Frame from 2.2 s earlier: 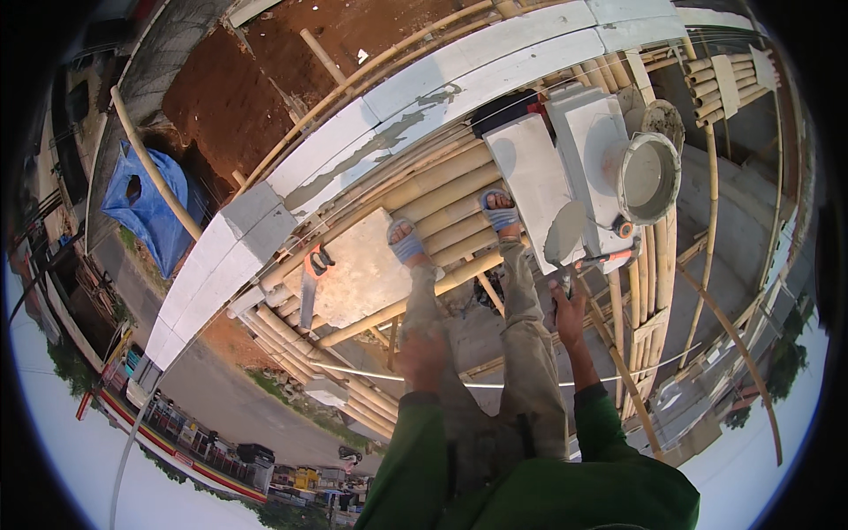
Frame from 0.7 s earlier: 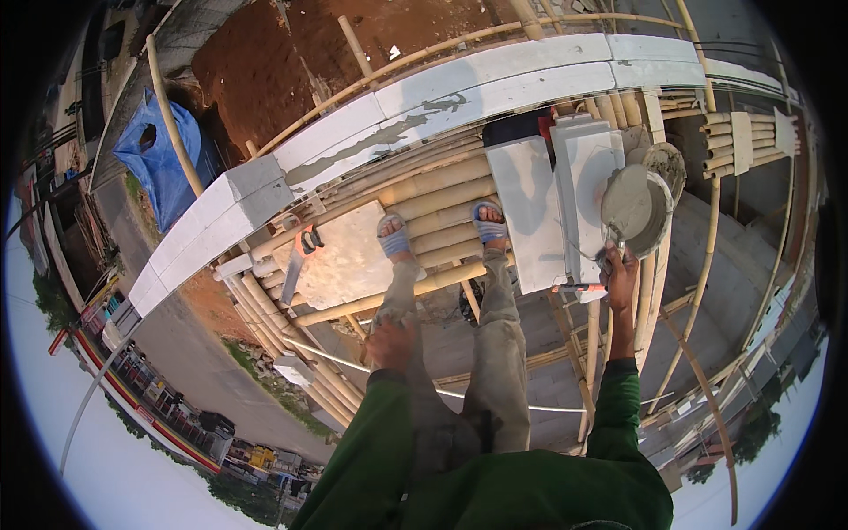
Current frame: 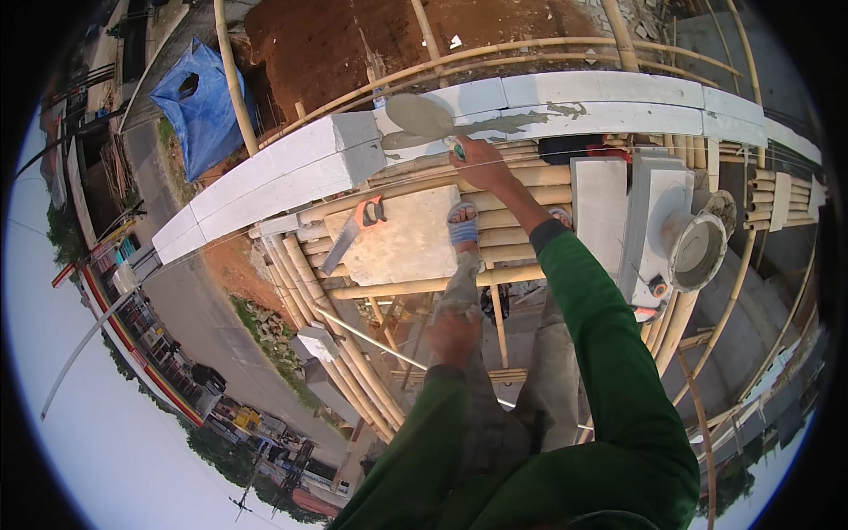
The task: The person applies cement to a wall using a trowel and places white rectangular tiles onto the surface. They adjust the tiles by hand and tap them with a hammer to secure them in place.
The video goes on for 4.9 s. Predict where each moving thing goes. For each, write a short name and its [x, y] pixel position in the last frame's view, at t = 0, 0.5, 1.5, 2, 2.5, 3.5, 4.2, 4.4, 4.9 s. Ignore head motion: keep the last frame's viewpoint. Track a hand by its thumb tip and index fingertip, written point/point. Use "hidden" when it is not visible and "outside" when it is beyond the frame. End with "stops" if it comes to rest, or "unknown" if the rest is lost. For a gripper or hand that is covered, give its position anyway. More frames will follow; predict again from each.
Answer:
trowel with green handle: [429, 125] [467, 108] [631, 118] [407, 144] [500, 128] [619, 133] [657, 272] [693, 270] [691, 272]
right hand: [452, 155]/[460, 147] [491, 144]/[497, 130] [627, 153]/[636, 149] [416, 183]/[423, 176] [497, 168]/[507, 167] [606, 150]/[596, 160] [636, 300]/[638, 300] [675, 287]/[678, 292] [677, 284]/[668, 295]

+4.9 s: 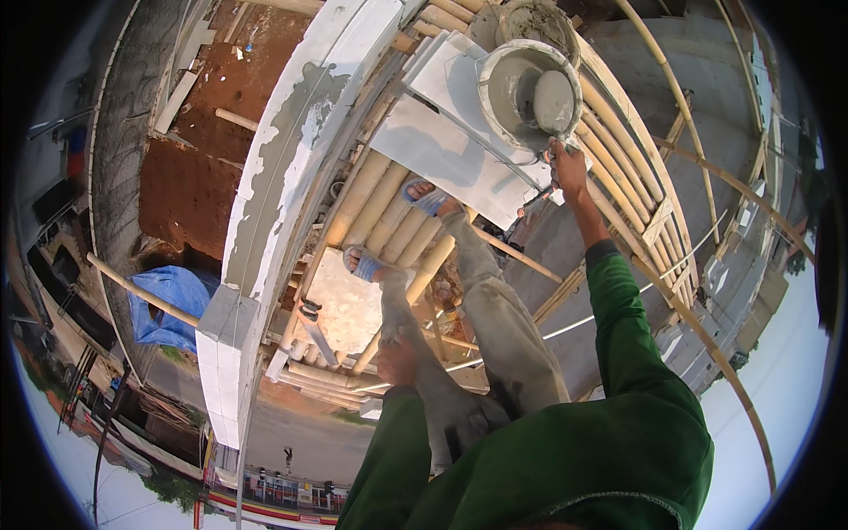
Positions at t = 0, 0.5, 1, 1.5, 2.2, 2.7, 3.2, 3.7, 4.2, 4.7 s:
trowel with green handle: [554, 111] [469, 95] [316, 123] [266, 240] [267, 182] [309, 89] [326, 58] [266, 222] [288, 252] [348, 105]
right hand: [550, 139]/[554, 158] [490, 141]/[502, 148] [347, 131]/[345, 111] [297, 247]/[296, 226] [299, 190]/[299, 173] [349, 101]/[341, 84] [352, 83]/[364, 77] [282, 239]/[300, 229] [307, 274]/[320, 266] [366, 128]/[386, 122]

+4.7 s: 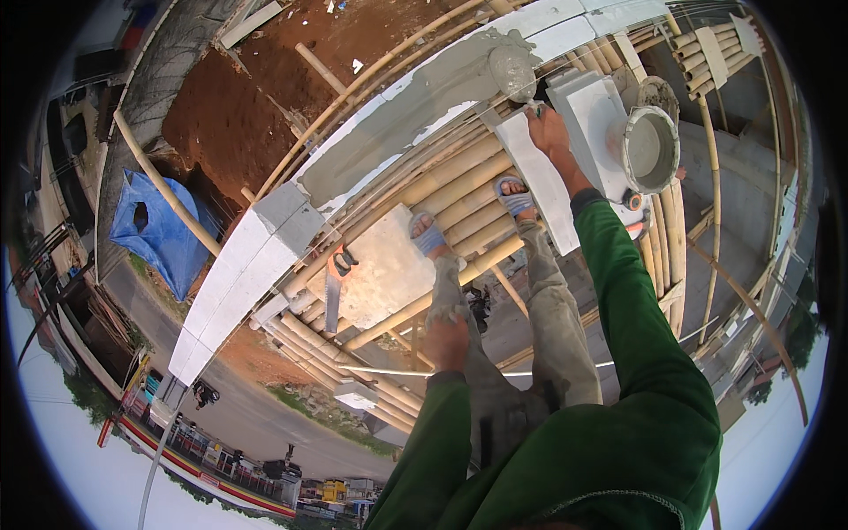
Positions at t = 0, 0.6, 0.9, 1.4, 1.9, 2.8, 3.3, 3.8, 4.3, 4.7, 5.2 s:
trowel with green handle: [517, 82] [489, 163] [616, 189] [638, 163] [526, 168] [332, 281] [320, 254] [323, 226] [382, 251] [646, 164] [645, 177]
right hand: [526, 108]/[537, 114] [507, 186]/[511, 187] [620, 222]/[622, 222] [647, 180]/[646, 191] [545, 213]/[542, 208] [333, 330]/[341, 310] [316, 299]/[325, 282] [322, 278]/[330, 261] [410, 293]/[416, 280] [649, 195]/[658, 198] [650, 195]/[648, 205]

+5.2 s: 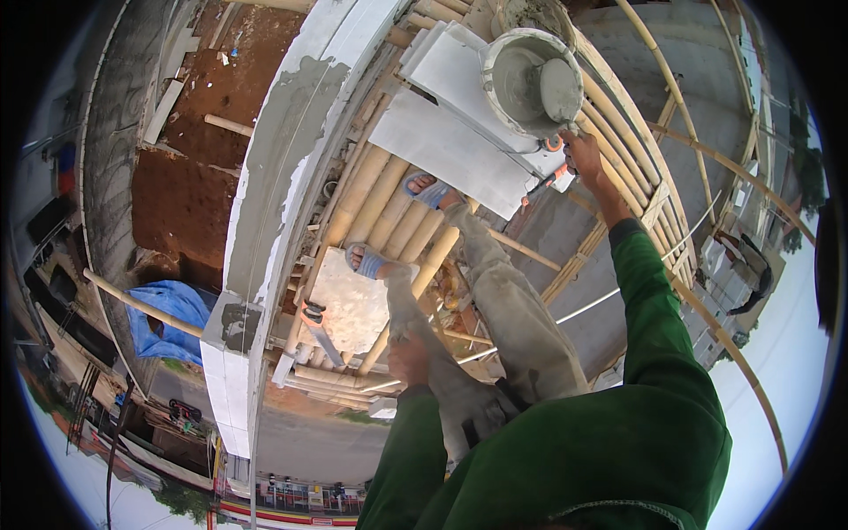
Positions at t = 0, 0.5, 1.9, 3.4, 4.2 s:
trowel with green handle: [560, 102] [427, 170] [351, 291] [533, 110] [533, 110]
white rectangular block: [450, 152] [450, 152] [450, 152] [444, 169] [434, 273]
left hand: [409, 333]/[396, 338] [414, 332]/[402, 345] [400, 336]/[392, 341] [357, 125]/[354, 137] [317, 302]/[316, 295]
right hand: [561, 131]/[564, 143] [444, 221]/[445, 216] [368, 342]/[369, 325] [538, 218]/[529, 208] [560, 241]/[545, 236]

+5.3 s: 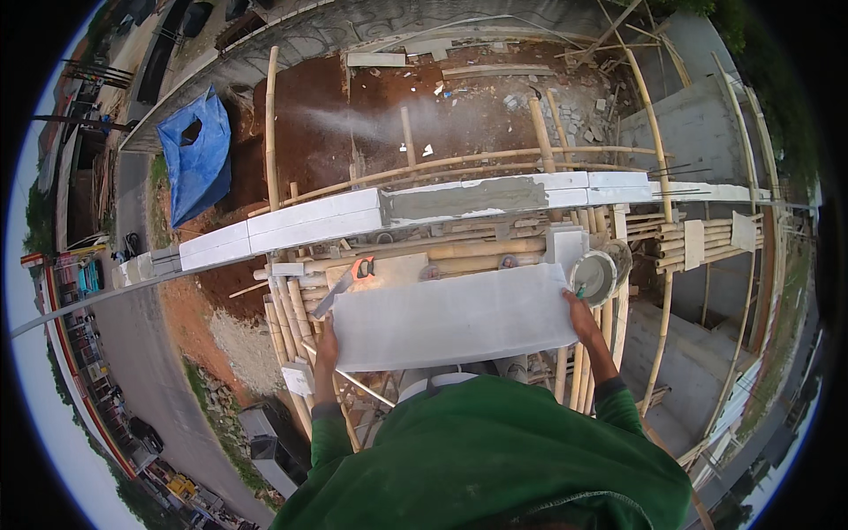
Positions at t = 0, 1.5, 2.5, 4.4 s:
white rectangular block: [450, 318] [481, 217] [482, 216] [510, 195]
left hand: [328, 316]/[332, 319] [389, 217]/[390, 227] [431, 215]/[438, 200] unknown
right hand: [564, 289]/[558, 297] [567, 192]/[563, 200] [552, 218]/[552, 206] [543, 208]/[545, 194]

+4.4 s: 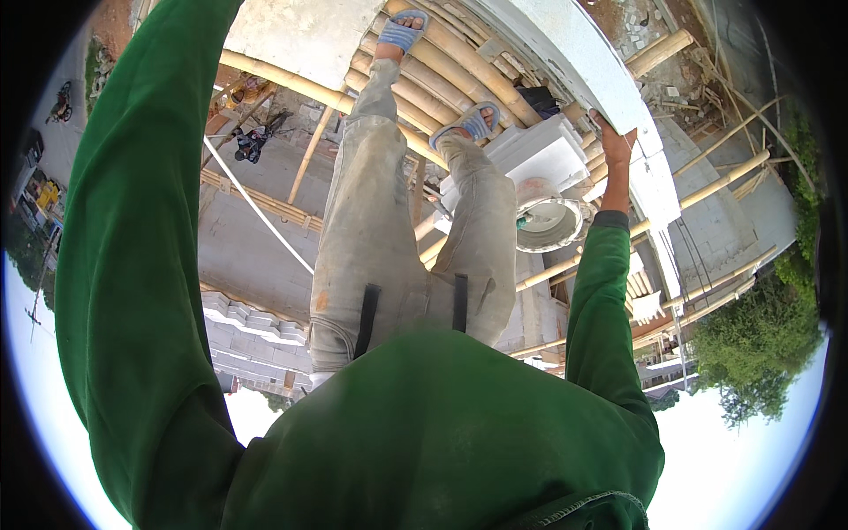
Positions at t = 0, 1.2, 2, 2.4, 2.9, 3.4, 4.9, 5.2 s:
white rectangular block: [563, 46] outside [491, 6] outside outside [522, 1] outside outside
claw hammer with orange handle: [477, 236] [477, 236] [477, 236] [477, 236] [437, 212] [431, 244] outside outside
right hand: [593, 111]/[611, 104] [593, 113]/[607, 105] [581, 116]/[603, 116] [468, 192]/[464, 198] [431, 191]/[419, 204] [423, 225]/[415, 226] outside outside

